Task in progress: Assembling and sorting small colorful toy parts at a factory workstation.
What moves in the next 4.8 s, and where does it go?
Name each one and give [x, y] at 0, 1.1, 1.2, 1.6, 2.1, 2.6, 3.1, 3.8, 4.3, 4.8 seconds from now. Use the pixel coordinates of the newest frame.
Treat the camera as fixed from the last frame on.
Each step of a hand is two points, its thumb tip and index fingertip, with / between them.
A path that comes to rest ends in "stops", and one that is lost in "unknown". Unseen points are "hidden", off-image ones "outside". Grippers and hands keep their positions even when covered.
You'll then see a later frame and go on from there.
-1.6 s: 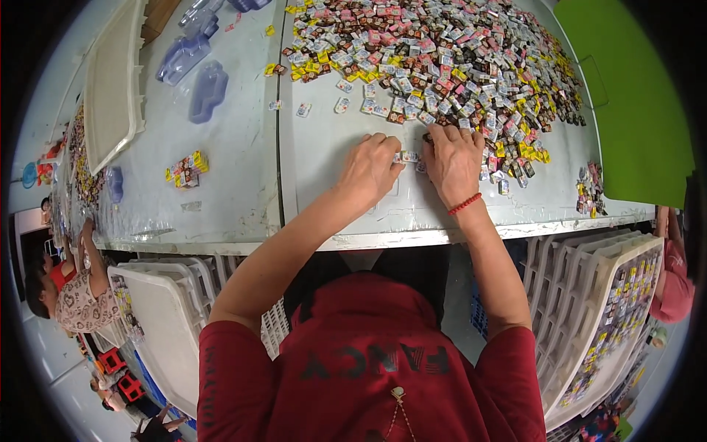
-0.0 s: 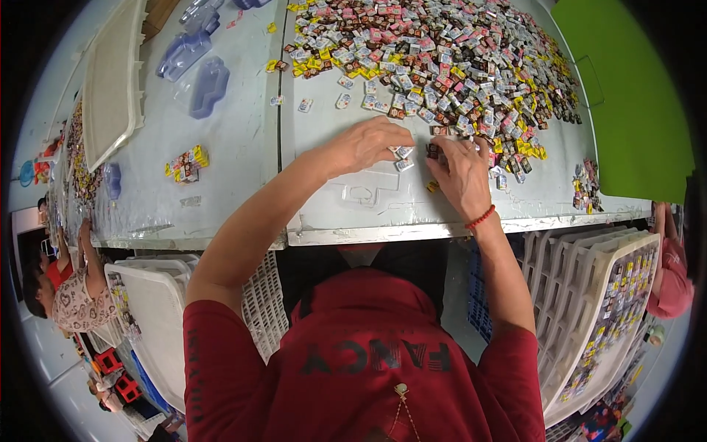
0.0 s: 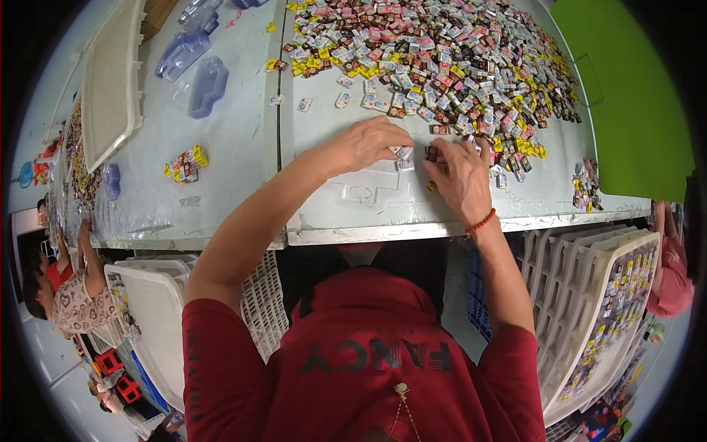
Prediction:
white miniature milk carton: [403, 152] [412, 156] [409, 157] [330, 142] [333, 189] [325, 189] stops
brown miniature milk carton: [432, 154] [414, 169] [412, 169] [392, 169] [380, 174] [367, 179] [354, 185] stops
left hand: [393, 159]/[408, 144] [403, 164]/[413, 149] [405, 162]/[413, 147] [348, 153]/[348, 137] [335, 198]/[337, 187] [331, 198]/[327, 172] [314, 49]/[292, 39] [309, 91]/[308, 82] [347, 137]/[345, 122] [355, 146]/[347, 133]
right hand: [427, 164]/[434, 145] [416, 178]/[425, 162] [416, 176]/[422, 158] [402, 177]/[399, 155] [361, 198]/[354, 189] [346, 210]/[348, 175] [382, 109]/[395, 75] [392, 106]/[393, 83] [369, 126]/[368, 114] [380, 127]/[368, 113]

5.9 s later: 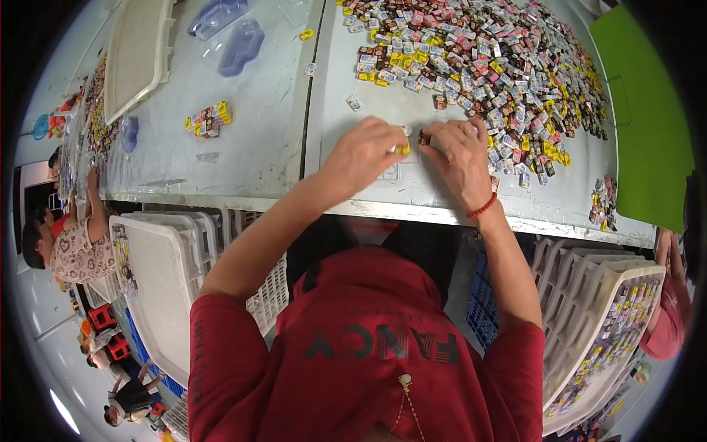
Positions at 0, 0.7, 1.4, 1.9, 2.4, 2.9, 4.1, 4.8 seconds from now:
yellow miniature milk carton: [403, 148] [385, 155] stops
left hand: [401, 152]/[399, 140] [391, 139]/[380, 131] [424, 164]/[417, 154] [411, 166]/[401, 159] [404, 164]/[403, 152] [402, 169]/[402, 157] [379, 171]/[380, 145] [381, 176]/[385, 151]
right hand: [425, 145]/[428, 133] [404, 165]/[405, 152] [451, 164]/[453, 149] [507, 157]/[510, 146] [555, 136]/[559, 130] [552, 137]/[557, 133] [385, 196]/[392, 152] [386, 197]/[400, 150]

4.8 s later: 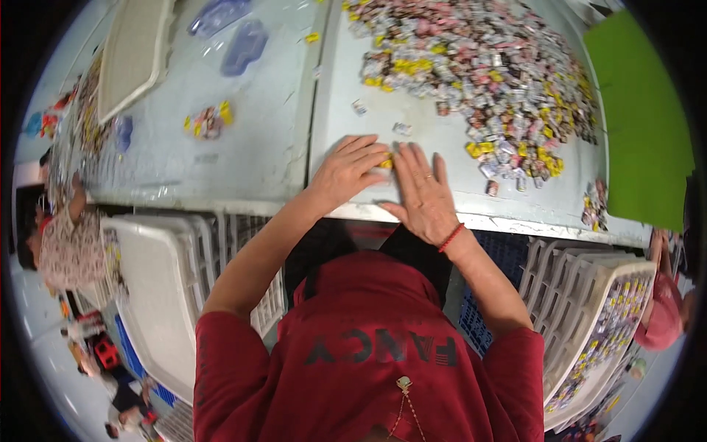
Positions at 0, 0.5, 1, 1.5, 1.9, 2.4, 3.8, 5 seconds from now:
pink miniature milk carton: hidden hidden hidden hidden [533, 140] hidden [450, 188] [379, 173]
left hand: [375, 182]/[378, 156] [365, 190]/[368, 139] [521, 138]/[531, 134] [518, 141]/[527, 130] [493, 145]/[501, 129] [436, 182]/[445, 170] [424, 209]/[428, 199] [349, 202]/[338, 164]
right hand: [380, 202]/[393, 155] [391, 189]/[413, 145] [538, 155]/[541, 150] [526, 155]/[532, 149] [531, 143]/[539, 138] [527, 136]/[533, 135] [452, 195]/[455, 180] [405, 179]/[405, 158]

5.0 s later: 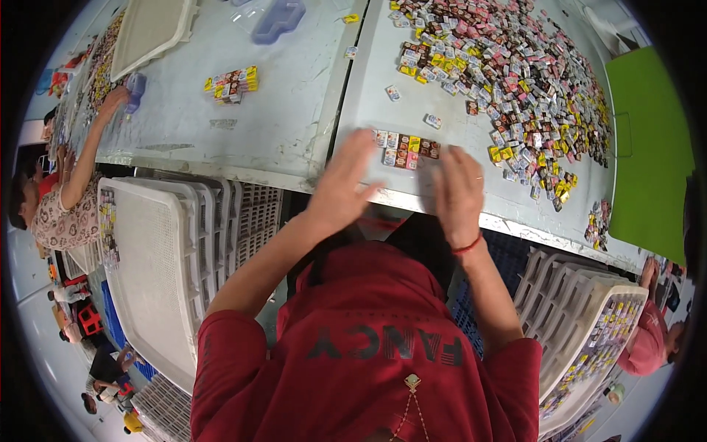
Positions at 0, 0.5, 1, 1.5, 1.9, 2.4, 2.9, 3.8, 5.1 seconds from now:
clear car-shaped blister tray: [402, 148] [409, 149] [242, 76] [240, 77] [239, 83] [243, 83] [227, 83] [128, 292] [130, 291]
stack of filled blister trays: [231, 84] [231, 84] [231, 84] [231, 84] [236, 91] [243, 89] [226, 89] [131, 293] [131, 293]
left hand: [378, 184]/[374, 144] [363, 136]/[362, 123] [204, 78]/[204, 76] [186, 99]/[192, 98] [206, 101]/[223, 104] [231, 77]/[242, 89] [222, 81]/[230, 81] [127, 297]/[132, 297] [127, 273]/[136, 276]
right hand: [436, 171]/[441, 151] [447, 152]/[449, 142] [276, 61]/[284, 51] [266, 74]/[259, 36] [275, 96]/[251, 57] [276, 91]/[260, 63] [267, 82]/[240, 52] [202, 221]/[176, 207] [203, 233]/[184, 217]

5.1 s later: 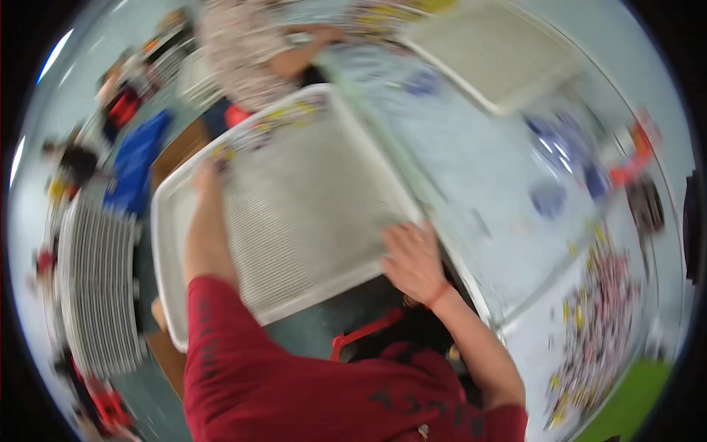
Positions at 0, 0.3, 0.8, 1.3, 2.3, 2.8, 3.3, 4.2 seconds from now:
clear car-shaped blister tray: [219, 161] [233, 157] stops
stack of filled blister trays: [219, 165] [234, 159] stops
clear car-shaped blister tray: hidden hidden hidden [542, 183] [518, 359] [526, 366] stops
yellow miniature milk carton: hidden hidden hidden hidden [562, 369] [562, 369] [562, 369] [558, 388]
left hand: [234, 149]/[234, 159] [271, 102]/[256, 107] [551, 210]/[550, 201] [549, 194]/[541, 187] [509, 369]/[517, 367] [551, 350]/[556, 352] [548, 357]/[554, 356] [551, 385]/[567, 385]
right hand: [395, 261]/[398, 233] [392, 282]/[404, 251] [474, 351]/[489, 336] [479, 358]/[492, 348] [561, 379]/[565, 370] [552, 367]/[560, 364] [546, 381]/[554, 380] [554, 392]/[560, 383]

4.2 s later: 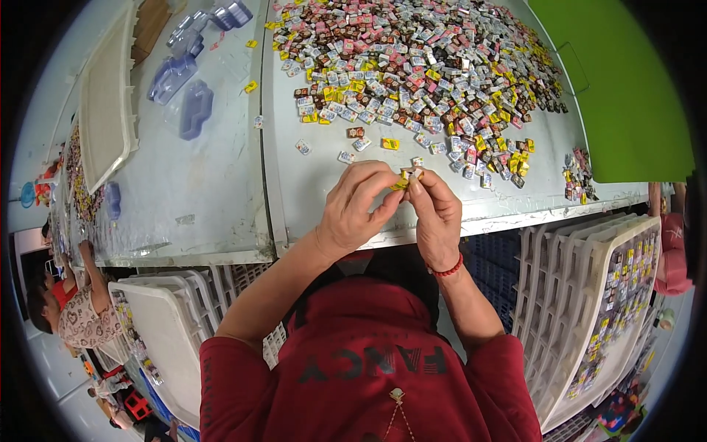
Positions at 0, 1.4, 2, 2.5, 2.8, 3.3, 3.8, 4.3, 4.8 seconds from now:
brown miniature milk carton: [355, 133] [355, 133] [360, 129] [371, 138] [369, 139] [398, 135] [408, 156] [405, 154] [401, 152]
white miniature milk carton: [346, 158] [346, 158] [346, 158] [346, 158] [346, 159] [347, 144] [363, 153] [369, 155] [373, 164]
left hand: [394, 187]/[393, 173] [357, 168]/[357, 158] [347, 142]/[357, 128] [357, 143]/[363, 131] [355, 167]/[346, 149] [352, 154]/[353, 136] [360, 169]/[361, 146] [360, 161]/[369, 150] [357, 160]/[365, 152]
right hand: [411, 186]/[403, 168] [579, 173]/[583, 169] [397, 151]/[394, 133] [396, 160]/[396, 142] [374, 145]/[382, 133] [399, 142]/[399, 128] [413, 164]/[407, 147] [386, 173]/[386, 149] [377, 180]/[375, 157]

